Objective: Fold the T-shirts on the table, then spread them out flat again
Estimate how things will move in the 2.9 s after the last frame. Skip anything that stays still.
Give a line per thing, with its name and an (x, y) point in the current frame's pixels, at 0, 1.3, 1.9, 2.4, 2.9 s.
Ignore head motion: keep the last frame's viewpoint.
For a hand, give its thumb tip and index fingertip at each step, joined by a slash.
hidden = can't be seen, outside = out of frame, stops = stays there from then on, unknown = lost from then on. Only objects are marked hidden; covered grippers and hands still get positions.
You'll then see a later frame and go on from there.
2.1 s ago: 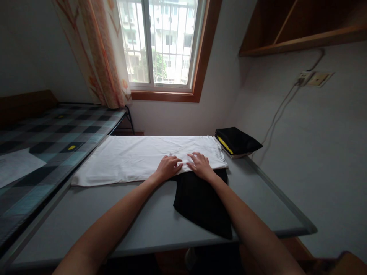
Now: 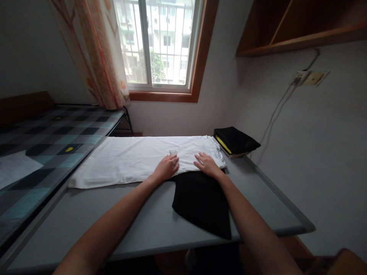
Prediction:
left hand: (179, 164)/(180, 161) (179, 164)/(181, 161) (181, 166)/(180, 159) (181, 167)/(180, 160) (176, 177)/(179, 164)
right hand: (194, 163)/(194, 156) (184, 146)/(182, 147) (181, 152)/(180, 145) (197, 162)/(199, 154) (198, 162)/(199, 155)

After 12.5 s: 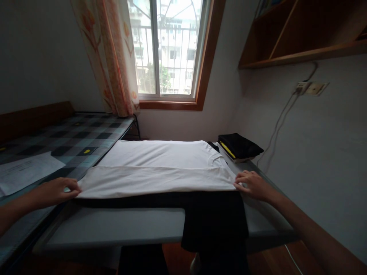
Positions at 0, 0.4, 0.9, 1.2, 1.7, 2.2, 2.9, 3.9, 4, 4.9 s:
right hand: (234, 183)/(233, 185) (214, 171)/(210, 166) (209, 153)/(207, 154) (203, 143)/(203, 141) (196, 138)/(199, 142) (193, 140)/(194, 140) (199, 156)/(199, 160) (206, 152)/(209, 155) (206, 152)/(211, 156) (202, 143)/(201, 141)

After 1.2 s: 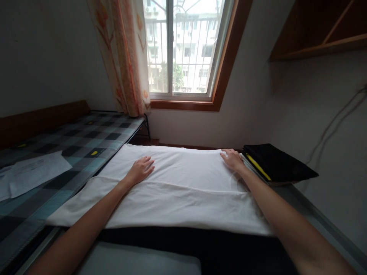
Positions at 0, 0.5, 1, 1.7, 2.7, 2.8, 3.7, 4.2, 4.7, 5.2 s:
left hand: (154, 167)/(154, 162) (150, 166)/(151, 169) (152, 167)/(152, 172) (152, 168)/(152, 171) (175, 146)/(174, 146) (179, 149)/(178, 150) (188, 148)/(187, 144) (191, 152)/(190, 147) (191, 160)/(190, 148) (190, 160)/(188, 150)
right hand: (222, 153)/(222, 151) (213, 147)/(216, 150) (208, 148)/(210, 147) (219, 175)/(219, 179) (226, 167)/(231, 170) (227, 167)/(233, 172) (221, 154)/(220, 151) (220, 148)/(220, 147) (221, 148)/(221, 148) (214, 166)/(211, 152)

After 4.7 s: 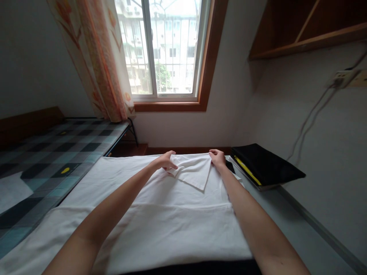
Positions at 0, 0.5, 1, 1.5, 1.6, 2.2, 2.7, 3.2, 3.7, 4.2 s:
white T-shirt: (159, 202) (157, 204) (157, 205) (158, 205) (158, 206) (158, 206) (158, 205) (158, 204) (153, 202) (150, 212)
left hand: (177, 170)/(177, 155) (175, 170)/(174, 158) (171, 160)/(171, 159) (168, 156)/(169, 154) (169, 156)/(169, 156) (147, 156)/(147, 157) (109, 160)/(112, 160) (102, 161)/(105, 160) (88, 155)/(89, 155) (62, 191)/(64, 192)
right hand: (209, 153)/(209, 151) (203, 175)/(199, 157) (206, 157)/(205, 156) (210, 156)/(208, 154) (210, 156)/(208, 154) (211, 157)/(209, 155) (209, 157)/(209, 155) (209, 157)/(209, 156) (210, 157)/(209, 155) (225, 182)/(225, 180)

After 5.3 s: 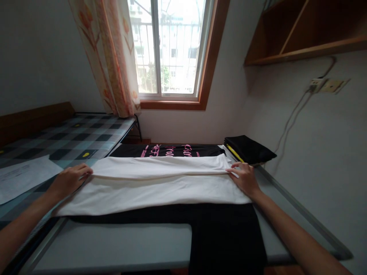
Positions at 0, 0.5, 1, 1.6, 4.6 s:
left hand: (91, 175)/(92, 176) (138, 171)/(138, 172) (175, 175)/(175, 174) (181, 172)/(181, 173) (118, 160)/(116, 155)
right hand: (230, 173)/(226, 171) (222, 155)/(222, 152) (226, 162)/(224, 160) (221, 171)/(221, 174) (206, 164)/(207, 158)

